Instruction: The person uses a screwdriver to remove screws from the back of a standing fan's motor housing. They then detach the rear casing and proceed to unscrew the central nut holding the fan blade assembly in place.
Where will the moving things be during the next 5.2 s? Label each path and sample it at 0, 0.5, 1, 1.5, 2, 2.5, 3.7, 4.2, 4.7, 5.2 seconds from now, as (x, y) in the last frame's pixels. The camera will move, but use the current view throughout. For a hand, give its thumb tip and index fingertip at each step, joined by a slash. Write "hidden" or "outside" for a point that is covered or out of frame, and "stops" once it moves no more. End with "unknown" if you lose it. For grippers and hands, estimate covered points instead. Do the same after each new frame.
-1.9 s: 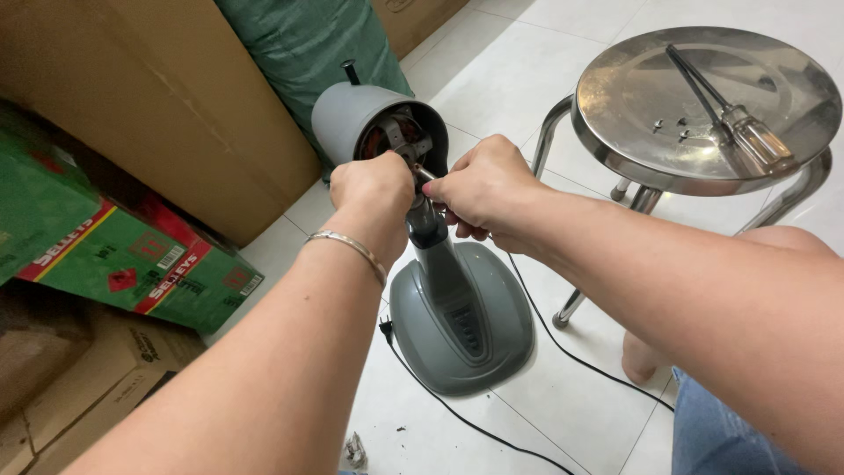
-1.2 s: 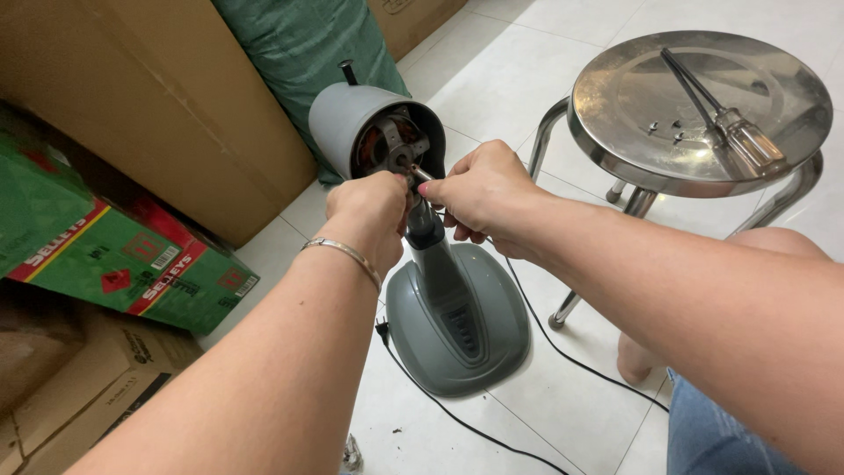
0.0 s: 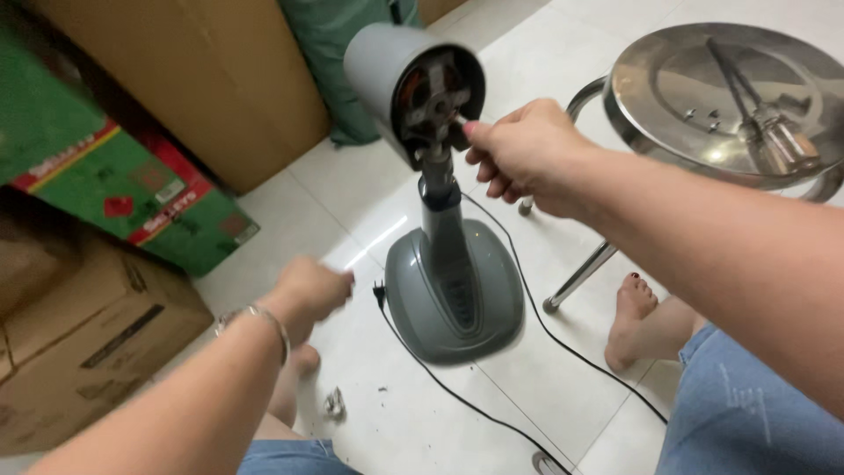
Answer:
left hand: (354, 275)/(346, 296) (338, 324)/(336, 318) (445, 123)/(453, 142) (435, 128)/(453, 131) (455, 139)/(461, 138) (436, 125)/(449, 129) (430, 141)/(434, 144) (425, 146)/(424, 146) (425, 142)/(424, 143) (414, 131)/(420, 132)
right hand: (468, 125)/(475, 161) (474, 135)/(479, 166) (464, 148)/(475, 168) (460, 120)/(470, 126) (464, 115)/(469, 122) (457, 125)/(460, 127) (466, 139)/(477, 162) (472, 122)/(469, 162) (460, 131)/(468, 165) (458, 140)/(472, 166)

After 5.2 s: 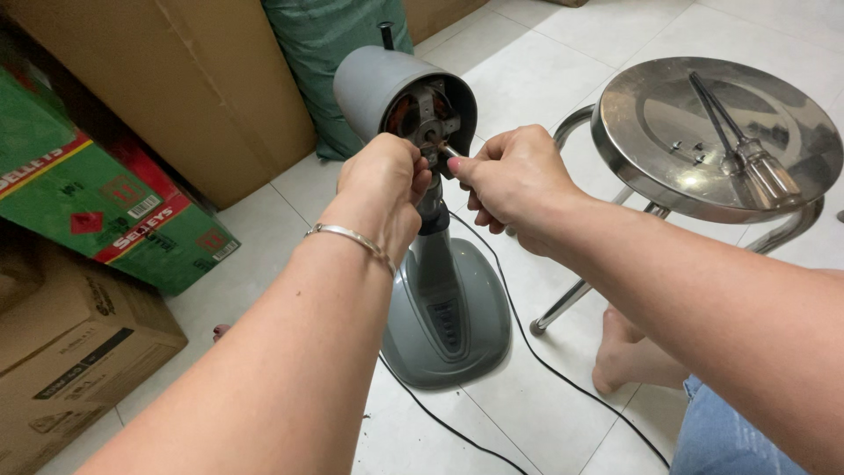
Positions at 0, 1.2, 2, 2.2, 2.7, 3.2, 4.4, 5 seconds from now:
left hand: (407, 150)/(414, 151) (434, 140)/(413, 162) (431, 153)/(415, 168) (430, 151)/(420, 164) (425, 143)/(415, 164) (436, 139)/(432, 154) (427, 153)/(424, 168) (394, 173)/(397, 187)

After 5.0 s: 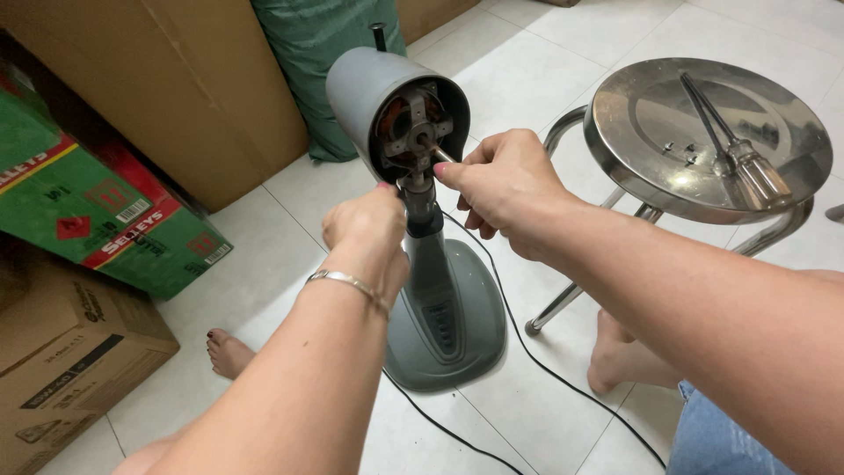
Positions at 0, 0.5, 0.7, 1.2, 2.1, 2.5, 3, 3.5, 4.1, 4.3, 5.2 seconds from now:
left hand: (385, 182)/(388, 197) (346, 190)/(356, 202) (330, 189)/(341, 202) (281, 167)/(289, 183) (294, 374)/(276, 397) (292, 375)/(283, 363) (311, 363)/(282, 363) (419, 158)/(436, 172) (429, 165)/(440, 168) (412, 188)/(418, 189) (423, 155)/(423, 160)
right hand: (440, 166)/(458, 185) (445, 157)/(451, 190) (447, 156)/(450, 192) (452, 155)/(450, 193) (452, 150)/(452, 190) (448, 152)/(453, 192) (449, 154)/(455, 193) (440, 165)/(455, 191) (447, 155)/(448, 200) (453, 155)/(445, 197) (445, 159)/(445, 190)

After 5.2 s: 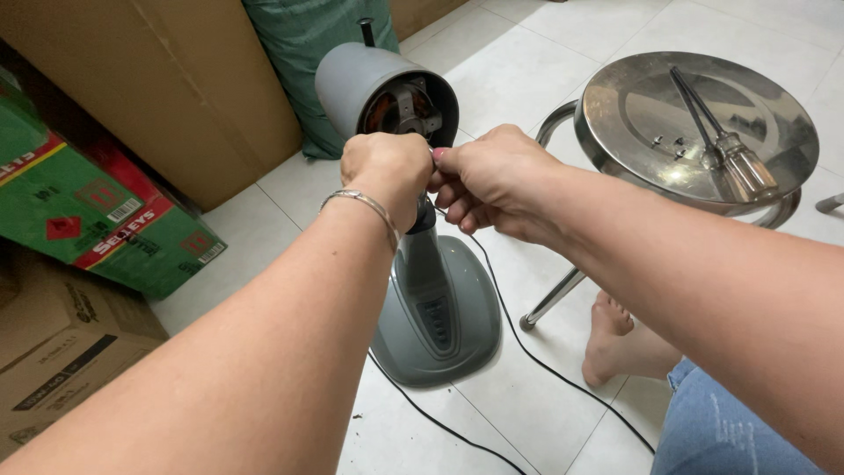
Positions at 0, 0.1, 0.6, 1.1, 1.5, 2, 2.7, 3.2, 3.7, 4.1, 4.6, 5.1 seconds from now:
left hand: (414, 148)/(415, 153) (412, 150)/(415, 155) (401, 152)/(409, 157) (403, 134)/(409, 147) (406, 134)/(408, 156) (379, 119)/(378, 149) (402, 185)/(406, 206) (408, 146)/(416, 152) (396, 154)/(409, 156) (400, 176)/(407, 171) (322, 322)/(318, 337) (404, 141)/(412, 158)
right hand: (435, 151)/(435, 182) (437, 158)/(440, 183) (428, 165)/(443, 181) (427, 161)/(442, 180) (433, 160)/(441, 178) (430, 168)/(445, 179) (425, 160)/(441, 182) (428, 158)/(438, 180) (427, 161)/(435, 183) (428, 150)/(427, 190) (431, 150)/(434, 195) (424, 164)/(436, 188)

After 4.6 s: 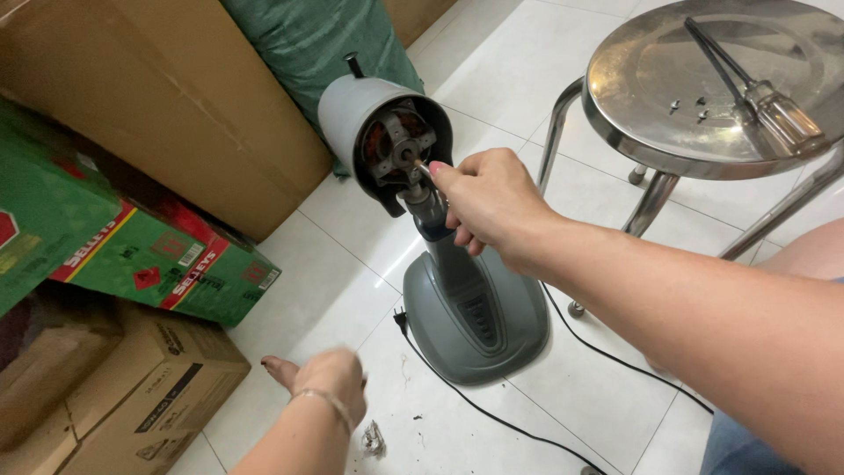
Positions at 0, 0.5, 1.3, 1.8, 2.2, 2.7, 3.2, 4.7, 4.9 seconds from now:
metal fan motor shaft: (422, 168) (429, 173) (433, 175) (434, 170) (430, 167) (428, 171) (429, 168) (429, 164) (442, 176)
left hand: (366, 339)/(365, 353) (414, 160)/(423, 175) (417, 176)/(426, 180) (372, 288)/(381, 286) (408, 178)/(423, 192) (418, 168)/(423, 170) (420, 226)/(425, 225) (391, 276)/(393, 277) (357, 216)/(361, 239)
right hand: (436, 167)/(446, 208) (431, 182)/(447, 202) (441, 186)/(460, 203) (451, 167)/(450, 208) (447, 164)/(448, 204) (446, 172)/(446, 204) (445, 167)/(445, 206) (450, 164)/(448, 206) (484, 125)/(476, 166)

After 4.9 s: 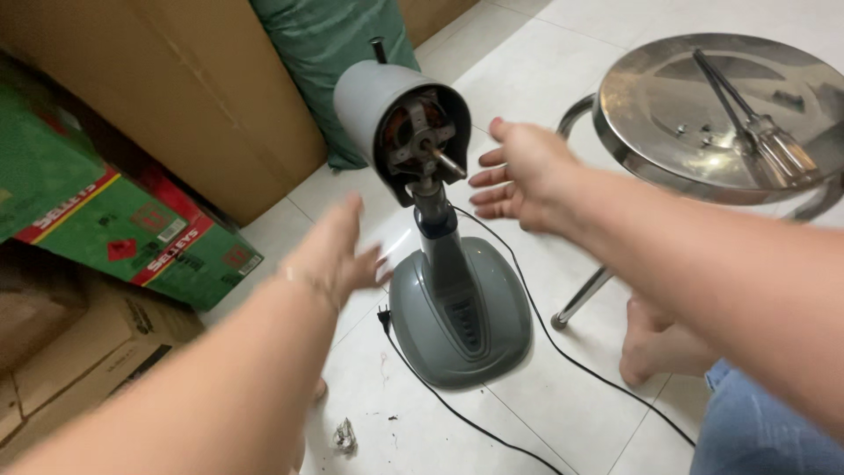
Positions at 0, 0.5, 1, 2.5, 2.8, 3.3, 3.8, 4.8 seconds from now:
metal fan motor shaft: (447, 162) (447, 162) (447, 162) (462, 152) (463, 157) stops
left hand: (355, 203)/(355, 227) (373, 89)/(412, 155) (380, 89)/(403, 139) (388, 59)/(431, 124) (371, 67)/(421, 128) (371, 71)/(398, 145) (353, 129)/(369, 184) (428, 343)/(424, 355)
right hand: (495, 124)/(481, 164) (481, 126)/(458, 177) (489, 134)/(479, 189) (462, 164)/(447, 196) (469, 160)/(466, 171) (469, 179)/(469, 198) (461, 304)/(460, 332) (487, 211)/(505, 228)

